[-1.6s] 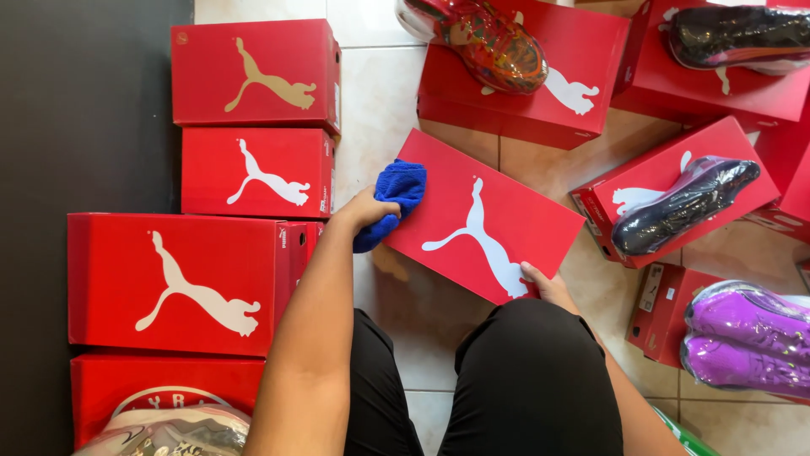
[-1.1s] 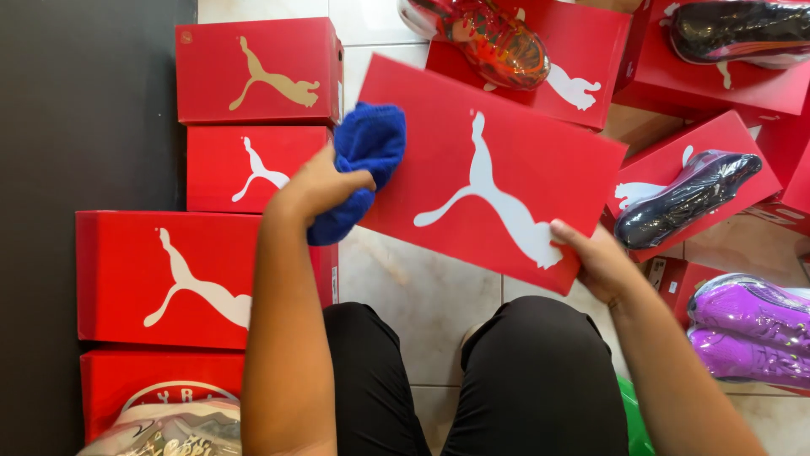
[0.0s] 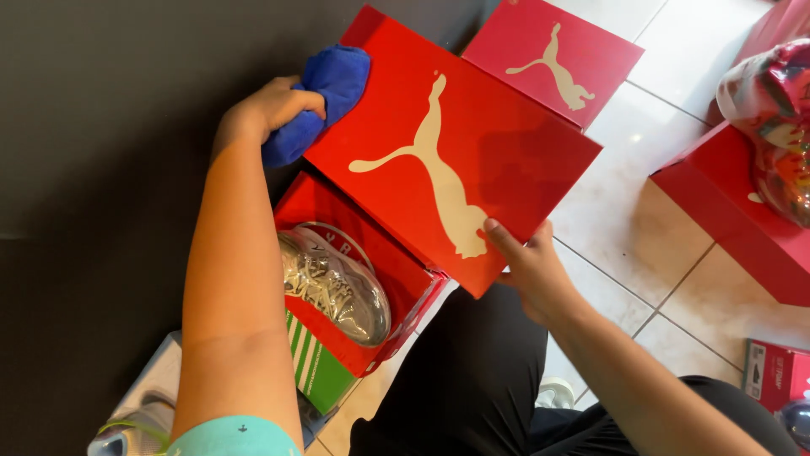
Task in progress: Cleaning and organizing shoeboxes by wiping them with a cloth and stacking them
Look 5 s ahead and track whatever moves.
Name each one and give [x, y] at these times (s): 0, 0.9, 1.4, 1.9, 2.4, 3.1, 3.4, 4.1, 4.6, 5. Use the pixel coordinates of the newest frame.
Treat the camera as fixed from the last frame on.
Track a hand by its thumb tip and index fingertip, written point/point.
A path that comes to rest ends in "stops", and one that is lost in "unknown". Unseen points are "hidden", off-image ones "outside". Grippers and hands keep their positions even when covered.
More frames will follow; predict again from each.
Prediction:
blue cleaning cloth: [324, 95] [322, 88] [385, 88] [778, 243] outside outside outside outside [803, 415] outside
red Puma shoebox: [449, 152] [410, 153] [410, 154] [404, 219] stops
plastic-wrapped red and orange sneaker: [775, 120] [775, 120] [775, 120] [775, 120] [775, 120] [734, 217] [656, 203] outside outside outside
left hand: [319, 110]/[319, 97] [309, 108]/[296, 102] [370, 107]/[366, 79] [753, 240]/[756, 227] outside [718, 178]/[749, 146] [678, 224]/[683, 161] [729, 300]/[742, 237] outside outside
right hand: [492, 225]/[511, 208] [445, 204]/[481, 205] [478, 198]/[546, 181] [784, 258]/[748, 235] outside outside outside outside outside outside

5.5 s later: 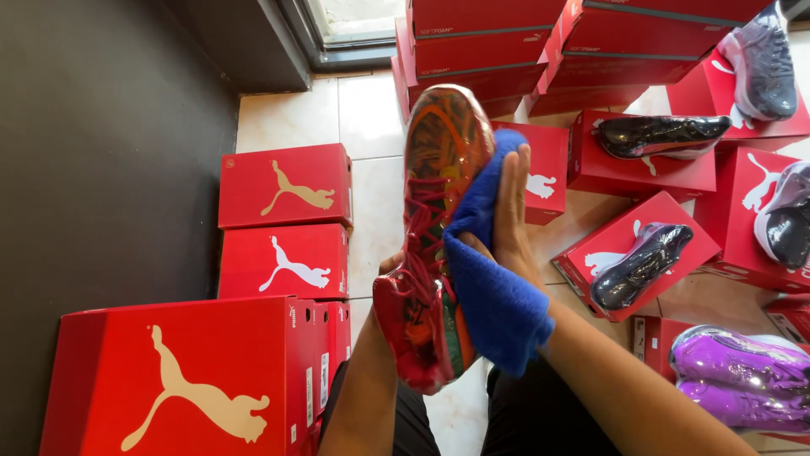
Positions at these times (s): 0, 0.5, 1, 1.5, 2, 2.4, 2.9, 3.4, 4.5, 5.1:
blue cleaning cloth: [491, 266] [491, 256] [480, 313] [500, 311] [529, 259] [503, 301] [493, 237] [457, 281] [421, 254] [519, 227]
plastic-wrapped red and orange sneaker: [433, 234] [423, 230] [403, 251] [407, 239] [400, 207] [356, 201] [364, 202] [379, 207] [445, 316] [447, 240]
left hand: [387, 224]/[395, 176] [379, 260]/[393, 225] [367, 283]/[390, 245] [357, 232]/[403, 179] [360, 241]/[385, 202] [410, 273]/[354, 218] [434, 294]/[404, 238] [384, 293]/[406, 258] [362, 249]/[377, 226] [350, 187]/[349, 173]
right hand: [455, 244]/[508, 166] [465, 249]/[471, 178] [470, 307]/[458, 249] [510, 275]/[497, 221] [487, 289]/[559, 239] [536, 241]/[555, 202] [439, 309]/[435, 269] [416, 232]/[417, 125] [399, 189]/[382, 164] [390, 242]/[403, 181]

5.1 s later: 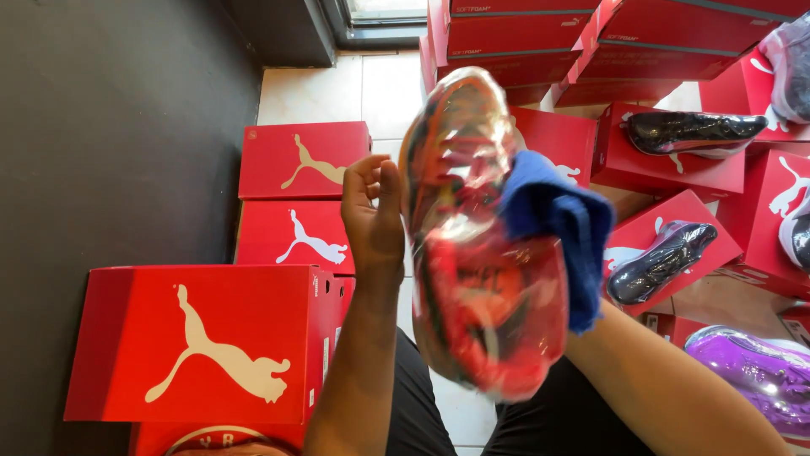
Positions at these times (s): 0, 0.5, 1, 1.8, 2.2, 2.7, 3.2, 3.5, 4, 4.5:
blue cleaning cloth: [559, 225] [519, 263] [466, 273] [417, 246] [555, 226] [412, 294] [343, 364] [353, 333] [378, 333] [682, 164]
plastic-wrapped red and orange sneaker: [478, 234] [427, 175] [418, 152] [423, 120] [399, 228] [229, 293] [194, 327] [194, 337] [191, 347] [313, 326]
left hand: [380, 173]/[376, 158] [359, 298]/[341, 231] [341, 300]/[371, 218] [338, 304]/[364, 249] [300, 346]/[302, 271] [81, 406]/[27, 337] [73, 344]/[49, 303] [84, 360]/[65, 320] [65, 399]/[31, 360] [335, 284]/[320, 265]
right hand: [420, 233]/[434, 169] [387, 279]/[483, 175] [421, 303]/[442, 230] [405, 313]/[381, 258] [440, 184]/[458, 80] [353, 249]/[348, 176] [303, 382]/[288, 283] [312, 379]/[287, 298] [360, 340]/[332, 279] [740, 145]/[676, 100]

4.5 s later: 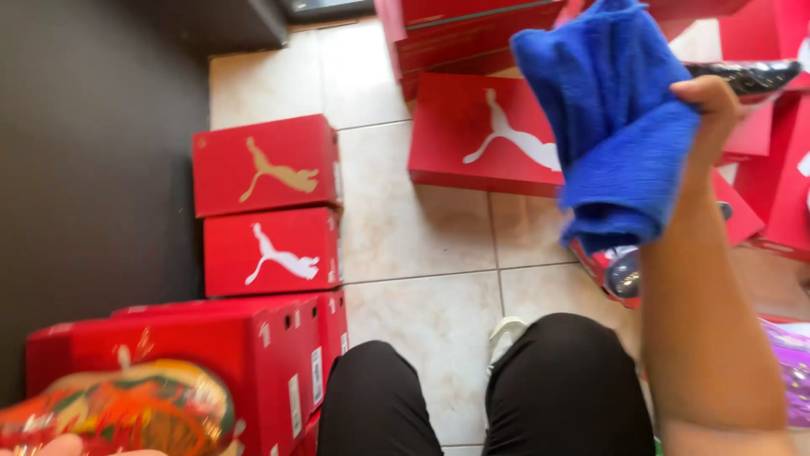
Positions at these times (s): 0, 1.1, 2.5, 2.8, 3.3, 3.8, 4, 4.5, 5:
blue cleaning cloth: [610, 120] [479, 144] [495, 133] [469, 178] [473, 178] [470, 162] [511, 160] [470, 151] [460, 185]
left hand: [157, 351]/[131, 334] [420, 230]/[429, 189] [425, 222]/[432, 193] [427, 222]/[433, 200] [426, 228]/[434, 199] [427, 231]/[434, 200] [427, 231]/[434, 199] [416, 235]/[410, 203] [408, 235]/[414, 214]
right hand: [671, 92]/[602, 37] [450, 172]/[450, 141] [461, 156]/[466, 129] [454, 199]/[443, 176] [456, 197]/[447, 169] [452, 185]/[448, 154] [482, 180]/[478, 151] [447, 170]/[439, 143] [442, 213]/[428, 191]

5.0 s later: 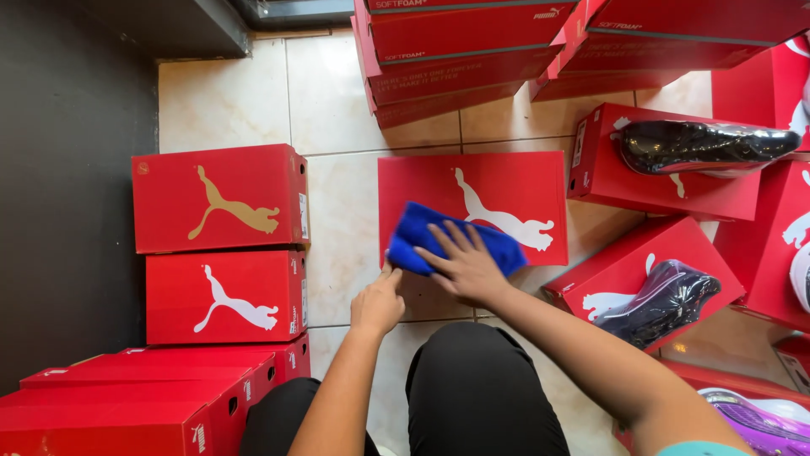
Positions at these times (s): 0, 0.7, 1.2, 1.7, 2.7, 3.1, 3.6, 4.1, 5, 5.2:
blue cleaning cloth: [453, 244] [500, 245] [446, 279] [505, 276] [542, 218] [540, 179] [542, 180] [511, 165] [399, 186] [452, 169]
red Puma shoebox with grey sneakers inside: [472, 210] [472, 210] [480, 204] [480, 203] [477, 203] [473, 208] [474, 206] [467, 224] stops
left hand: [393, 299]/[402, 271] [390, 283]/[395, 271] [421, 253]/[427, 224] [420, 252]/[427, 222] [420, 254]/[428, 226] [422, 258]/[429, 230] [424, 260]/[431, 232] [422, 278]/[431, 248] stops
right hand: [432, 276]/[417, 251] [481, 278]/[476, 250] [443, 306]/[441, 292] [497, 277]/[507, 272] [553, 188]/[538, 204] [549, 148]/[535, 162] [555, 156]/[548, 159] [453, 159]/[461, 163] [371, 190]/[372, 190] [412, 176]/[418, 180]

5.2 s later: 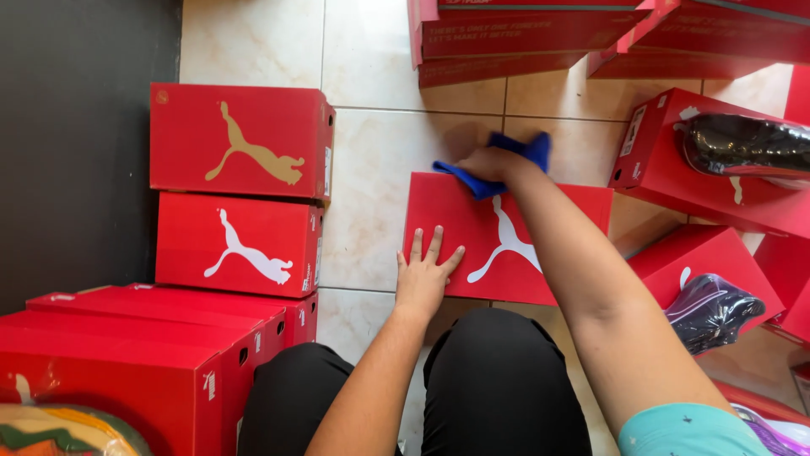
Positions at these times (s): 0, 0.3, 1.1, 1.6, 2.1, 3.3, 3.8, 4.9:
blue cleaning cloth: [496, 165] [402, 167] [320, 208] [382, 214] [391, 224] [397, 235] [190, 220] [282, 169]
red Puma shoebox with grey sneakers inside: [506, 239] [506, 242] [500, 245] [493, 238] [502, 232] [480, 220] [415, 210] [413, 217]
left hand: [446, 280]/[462, 250] [446, 279]/[462, 249] [361, 211]/[348, 212] [389, 190]/[388, 204] [399, 189]/[397, 192] [374, 186]/[370, 178] [190, 227]/[183, 201] [345, 175]/[344, 172]
right hand: [451, 167]/[456, 169] [412, 149]/[405, 155] [529, 223]/[541, 197] [538, 245]/[568, 217] [545, 240]/[577, 213] [525, 325]/[547, 306] [457, 344]/[416, 327] [442, 308]/[428, 311]

